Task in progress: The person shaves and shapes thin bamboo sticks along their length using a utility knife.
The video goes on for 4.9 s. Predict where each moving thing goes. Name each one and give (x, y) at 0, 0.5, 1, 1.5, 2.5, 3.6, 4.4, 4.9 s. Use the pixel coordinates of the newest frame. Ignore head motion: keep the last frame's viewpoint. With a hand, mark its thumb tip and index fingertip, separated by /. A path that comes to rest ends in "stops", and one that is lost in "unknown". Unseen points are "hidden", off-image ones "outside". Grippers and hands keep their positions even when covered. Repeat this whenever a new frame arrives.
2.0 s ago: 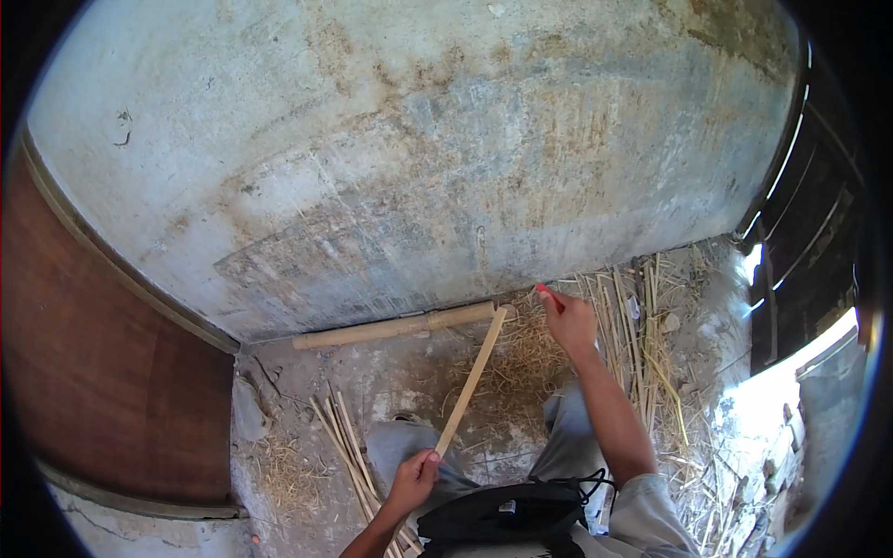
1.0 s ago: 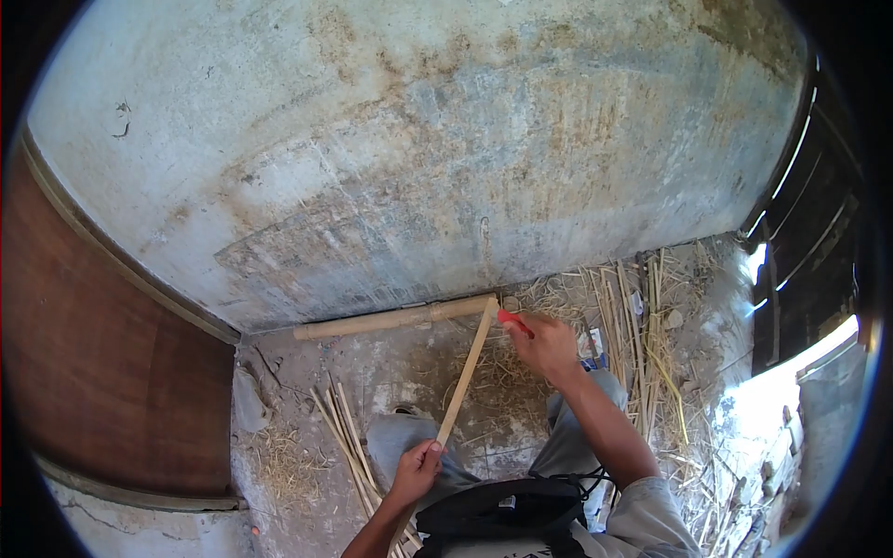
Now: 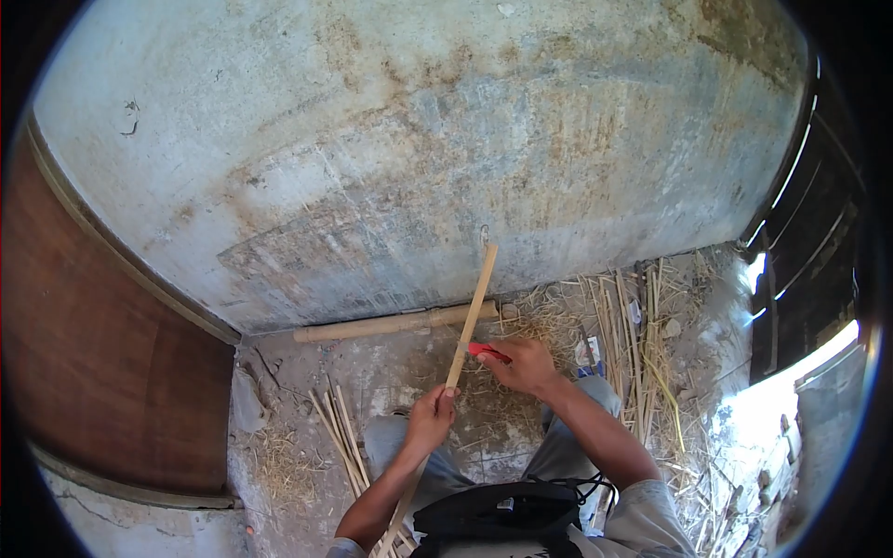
long thin bamboo strip: (451, 384) (447, 387) (449, 388) (449, 390) (444, 409) (418, 455) (408, 453) (449, 378)
red utility knife: (486, 352) (479, 351) (479, 351) (481, 348) (485, 340) (486, 334) (521, 315) (506, 327)
left hand: (450, 390)/(457, 393) (447, 394)/(452, 404) (448, 396)/(456, 405) (449, 397)/(455, 408) (443, 418)/(449, 426) (414, 463)/(420, 473) (405, 461)/(413, 470) (448, 378)/(456, 388)
right hand: (484, 358)/(491, 348) (476, 361)/(486, 347) (475, 359)/(485, 347) (478, 356)/(487, 345) (483, 346)/(493, 337) (484, 341)/(494, 333) (518, 318)/(528, 316) (502, 331)/(506, 322)

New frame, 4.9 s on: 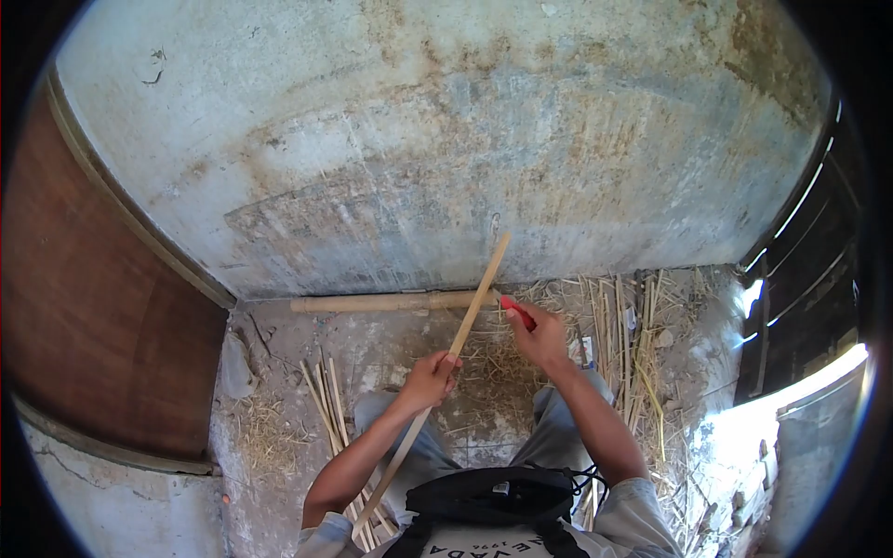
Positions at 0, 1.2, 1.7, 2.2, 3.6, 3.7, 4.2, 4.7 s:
long thin bamboo strip: (453, 356) (467, 342) (467, 344) (462, 355) (469, 345) stops
red utility knife: (515, 310) (507, 314) (507, 313) (506, 313) (514, 314) (514, 315) (502, 321) (495, 323)
left hand: (452, 355)/(459, 366) (465, 344)/(477, 345) (467, 348)/(470, 359) (461, 365)/(464, 377) (476, 352)/(478, 348) (478, 347)/(478, 347) (479, 345)/(473, 353) (481, 347)/(476, 358)
right hand: (511, 313)/(515, 306) (503, 319)/(511, 316) (501, 317)/(513, 316) (507, 311)/(515, 308) (508, 320)/(515, 313) (507, 319)/(514, 314) (498, 326)/(509, 323) (493, 330)/(507, 326)

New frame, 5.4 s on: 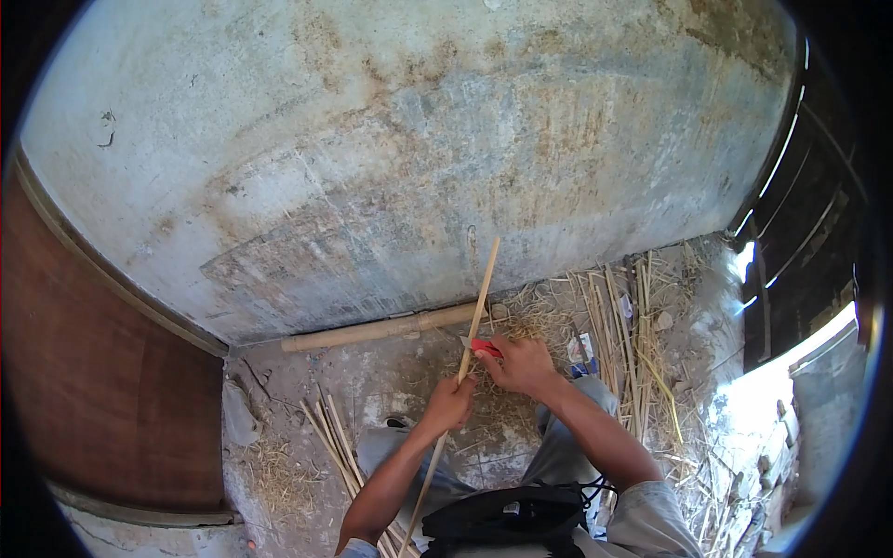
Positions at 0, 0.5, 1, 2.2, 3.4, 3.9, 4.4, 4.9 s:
long thin bamboo strip: (460, 377) (464, 386) (457, 416) (459, 365) (454, 368) (454, 367) (454, 366) (463, 375)
red utility knife: (484, 346) (505, 321) (515, 311) (490, 344) (476, 348) (476, 346) (475, 345) (493, 326)
left hand: (472, 375)/(468, 396) (474, 384)/(468, 405) (465, 418)/(457, 439) (463, 362)/(459, 376) (459, 369)/(454, 380) (458, 369)/(454, 378) (459, 369)/(455, 378) (467, 377)/(461, 387)
right hand: (482, 355)/(497, 349) (496, 333)/(510, 329) (507, 320)/(520, 321) (485, 350)/(496, 346) (472, 357)/(486, 350) (471, 356)/(485, 346) (471, 353)/(485, 345) (488, 332)/(503, 328)

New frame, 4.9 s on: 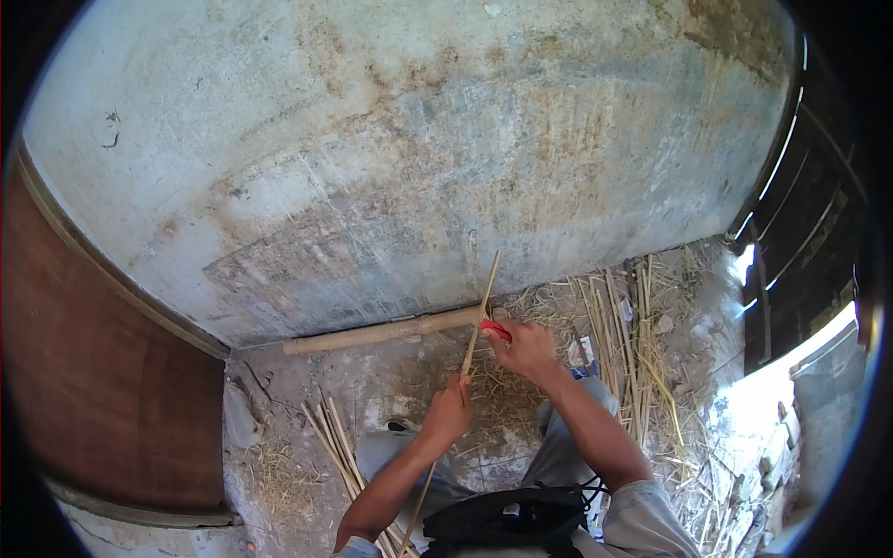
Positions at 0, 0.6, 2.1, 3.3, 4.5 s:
long thin bamboo strip: (463, 377) (467, 404) (462, 361) (462, 379) (369, 390)
red utility knife: (494, 328) (519, 313) (496, 340) (492, 333) (513, 343)
left hand: (468, 378)/(462, 389) (471, 407)/(462, 412) (467, 363)/(458, 372) (467, 378)/(461, 385) (368, 399)/(390, 403)
right hand: (489, 333)/(503, 330) (511, 315)/(524, 318) (491, 344)/(498, 341) (487, 339)/(498, 335) (511, 353)/(526, 350)

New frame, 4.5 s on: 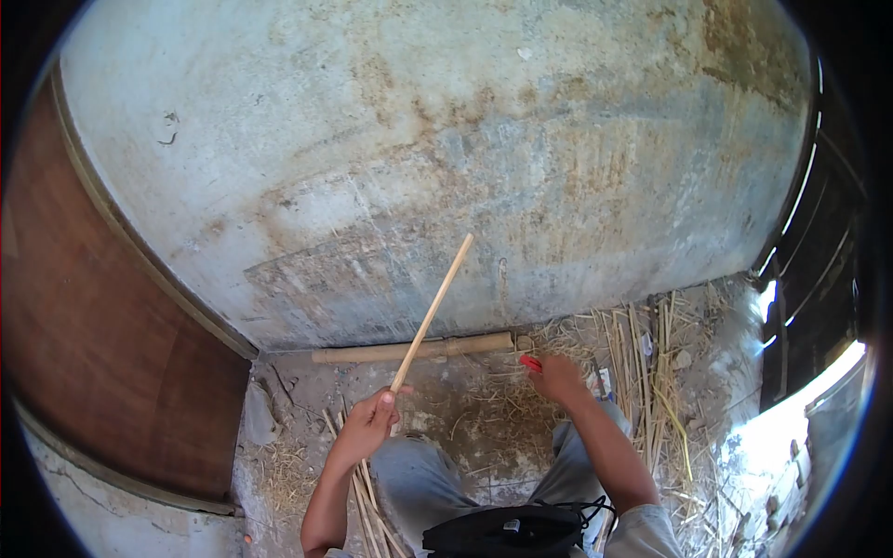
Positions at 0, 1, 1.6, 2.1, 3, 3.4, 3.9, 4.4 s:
long thin bamboo strip: (395, 386) (316, 403) (310, 315) (322, 279) (597, 292) (577, 316) (577, 307) (579, 306)
red utility knife: (530, 363) (515, 372) (523, 368) (534, 361) (578, 339) (577, 337) (559, 345) (551, 350)
left hand: (393, 393)/(412, 401) (439, 389)/(420, 389) (445, 385)/(428, 372) (464, 377)/(461, 364) (479, 400)/(493, 398) (476, 398)/(488, 392) (467, 422)/(464, 406) (480, 423)/(464, 392)
right hand: (528, 372)/(542, 370) (507, 375)/(515, 366) (503, 379)/(521, 375) (512, 368)/(523, 367) (569, 330)/(548, 339) (553, 333)/(549, 329) (531, 347)/(533, 353) (523, 354)/(531, 362)

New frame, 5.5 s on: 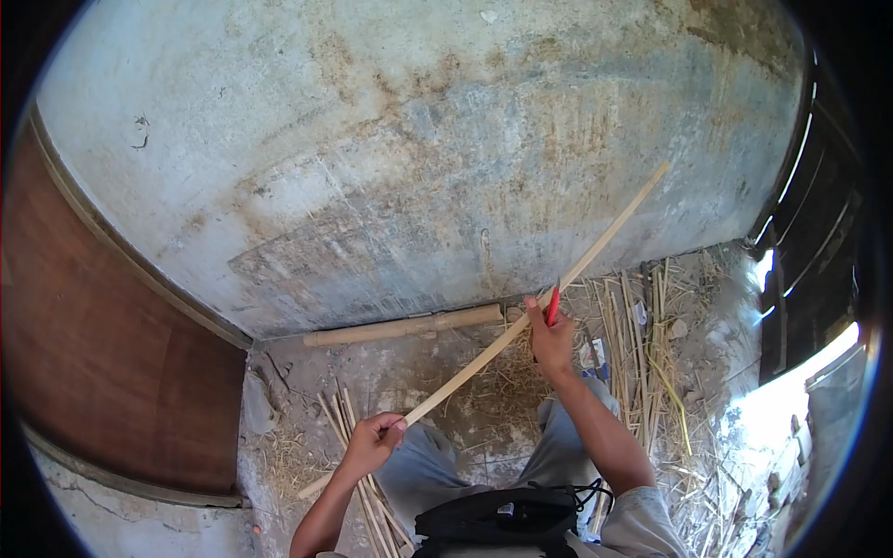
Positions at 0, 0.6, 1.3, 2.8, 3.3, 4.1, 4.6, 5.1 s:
long thin bamboo strip: (500, 343) (496, 349) (495, 338) (446, 362) (474, 329) (483, 360) stops
red utility knife: (553, 307) (554, 310) (554, 306) (453, 359) (543, 305) (525, 317) stops
left hand: (403, 426)/(406, 423) (404, 423)/(408, 432) (403, 420)/(397, 411) (391, 403)/(378, 391) (411, 430)/(415, 438) (413, 438)/(417, 439) (410, 450)/(425, 458) (408, 454)/(429, 466)
right hand: (532, 302)/(530, 322) (530, 305)/(526, 307) (534, 302)/(524, 295) (462, 361)/(456, 349) (512, 307)/(517, 308) (506, 321)/(502, 310) (507, 328)/(498, 315) (513, 318)/(500, 306)

